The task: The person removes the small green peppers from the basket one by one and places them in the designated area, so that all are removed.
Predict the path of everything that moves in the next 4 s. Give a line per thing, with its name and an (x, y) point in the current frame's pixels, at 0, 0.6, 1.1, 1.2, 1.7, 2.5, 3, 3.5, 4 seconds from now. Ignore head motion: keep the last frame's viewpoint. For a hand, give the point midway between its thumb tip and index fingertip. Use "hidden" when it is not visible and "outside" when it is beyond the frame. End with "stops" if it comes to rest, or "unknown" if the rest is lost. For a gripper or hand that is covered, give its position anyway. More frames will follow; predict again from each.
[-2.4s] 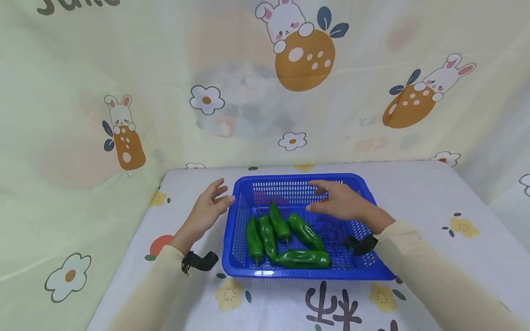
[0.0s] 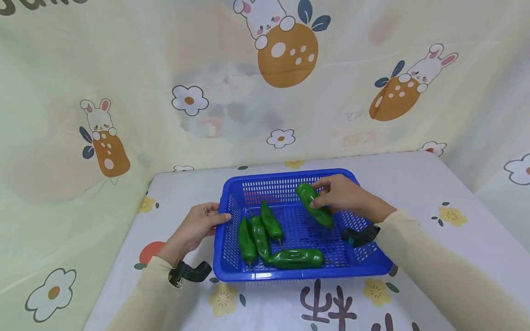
green pepper: (315, 205) (353, 179) (372, 179) (373, 180) (377, 183) (379, 189) (381, 193) (382, 197) (381, 199)
right hand: (317, 196) (355, 169) (376, 167) (379, 168) (383, 173) (387, 180) (387, 185) (388, 190) (388, 192)

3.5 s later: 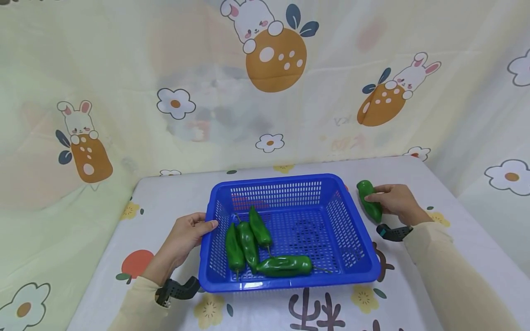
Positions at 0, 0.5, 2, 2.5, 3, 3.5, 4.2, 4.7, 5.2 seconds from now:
right hand: (376, 194) (376, 196) (357, 168) (328, 166) (292, 185) (272, 205) (267, 224) (269, 229) (273, 229)

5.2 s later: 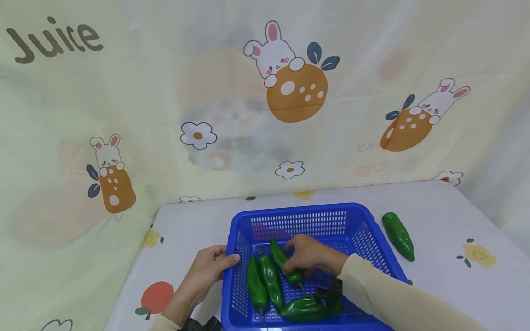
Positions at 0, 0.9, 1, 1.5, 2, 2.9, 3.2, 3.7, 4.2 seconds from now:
green pepper: (286, 264) (296, 246) (298, 244) (313, 234) (332, 222) (385, 203) (399, 203) (407, 207) (411, 213)
right hand: (294, 259) (303, 243) (304, 242) (317, 231) (336, 220) (389, 202) (404, 202) (413, 205) (419, 213)

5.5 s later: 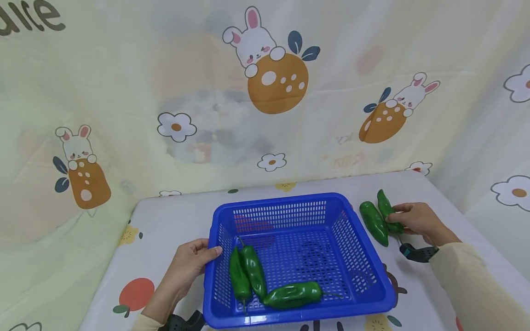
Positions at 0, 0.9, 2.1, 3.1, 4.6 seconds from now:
right hand: (397, 213) (397, 216) (388, 198) (314, 221) (299, 282)

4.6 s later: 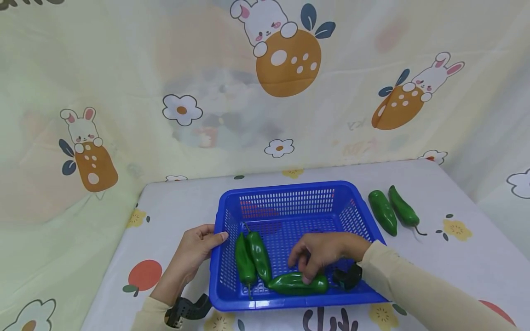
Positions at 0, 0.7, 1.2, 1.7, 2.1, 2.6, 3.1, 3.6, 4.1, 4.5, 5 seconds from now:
green pepper: (299, 283) (298, 285) (299, 270) (302, 253) (307, 239) (321, 223) (345, 203) (370, 188) (392, 185) (403, 185) (415, 188)
right hand: (305, 271) (310, 277) (309, 264) (312, 250) (318, 236) (332, 218) (355, 201) (380, 186) (401, 184) (412, 183) (425, 187)

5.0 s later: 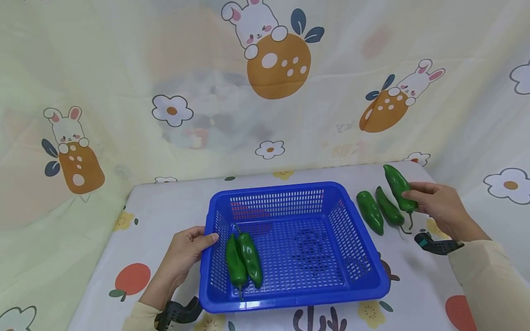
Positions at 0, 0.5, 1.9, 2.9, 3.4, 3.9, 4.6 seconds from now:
green pepper: (400, 188) (404, 194) (402, 204) stops
right hand: (410, 187) (414, 193) (411, 203) (417, 199) (410, 187) (365, 171) (280, 206)

